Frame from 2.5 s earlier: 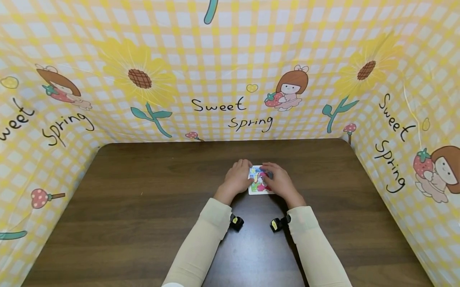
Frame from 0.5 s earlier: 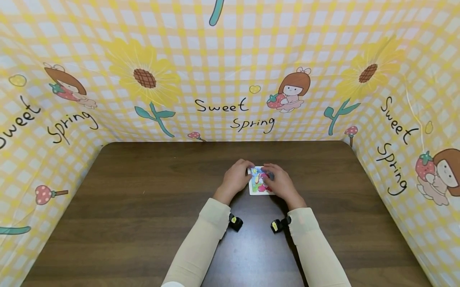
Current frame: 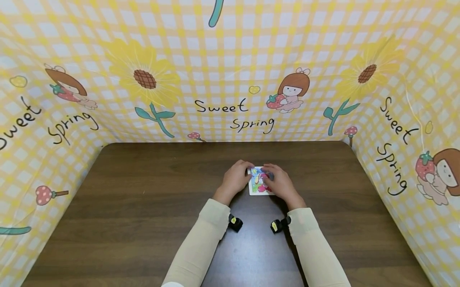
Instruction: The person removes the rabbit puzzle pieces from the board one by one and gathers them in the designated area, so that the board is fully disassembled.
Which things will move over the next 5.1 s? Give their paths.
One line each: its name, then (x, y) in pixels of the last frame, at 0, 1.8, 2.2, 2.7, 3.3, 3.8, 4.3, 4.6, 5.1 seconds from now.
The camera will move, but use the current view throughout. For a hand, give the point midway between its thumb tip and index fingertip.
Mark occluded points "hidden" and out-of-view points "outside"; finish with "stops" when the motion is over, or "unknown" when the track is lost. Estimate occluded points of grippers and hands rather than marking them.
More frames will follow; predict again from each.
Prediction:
light blue and yellow jigsaw corner piece: (252, 171) (176, 179) (161, 184) stops
left hand: (245, 170) (167, 177) (152, 183) (150, 183) (150, 183) (162, 177) (213, 170) (234, 170) (250, 171)

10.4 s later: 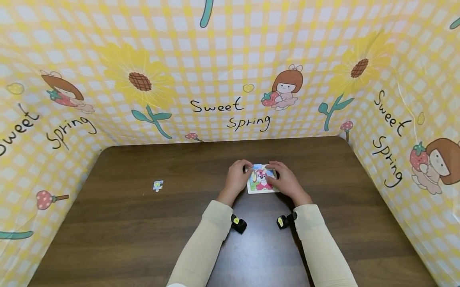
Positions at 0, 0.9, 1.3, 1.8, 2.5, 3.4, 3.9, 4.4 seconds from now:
blue and pink jigsaw edge piece: (259, 168) (214, 172) (204, 178) (197, 180) (200, 181) stops
left hand: (245, 167) (201, 173) (190, 178) (184, 180) (187, 181) (190, 180) (215, 174) (241, 170)

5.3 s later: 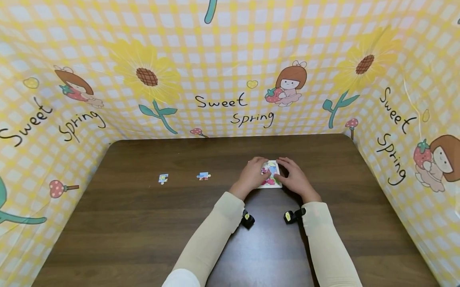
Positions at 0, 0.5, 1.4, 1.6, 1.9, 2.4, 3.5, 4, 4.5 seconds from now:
blue jigsaw corner piece with yellow patch: (273, 167) (273, 167) (273, 167) (273, 167) (273, 167) (274, 167) (273, 165) (269, 162) (249, 163)
left hand: (261, 166) (261, 169) (261, 170) (261, 170) (261, 170) (261, 168) (262, 164) (257, 162) (238, 163)

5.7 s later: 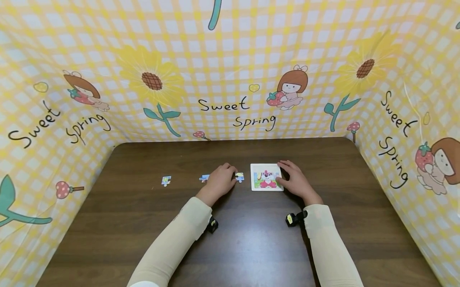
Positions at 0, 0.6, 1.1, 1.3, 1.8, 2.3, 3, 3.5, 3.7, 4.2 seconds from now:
left hand: (229, 175) (229, 175) (235, 174) (239, 174) (251, 174) (255, 173) (252, 175) stops

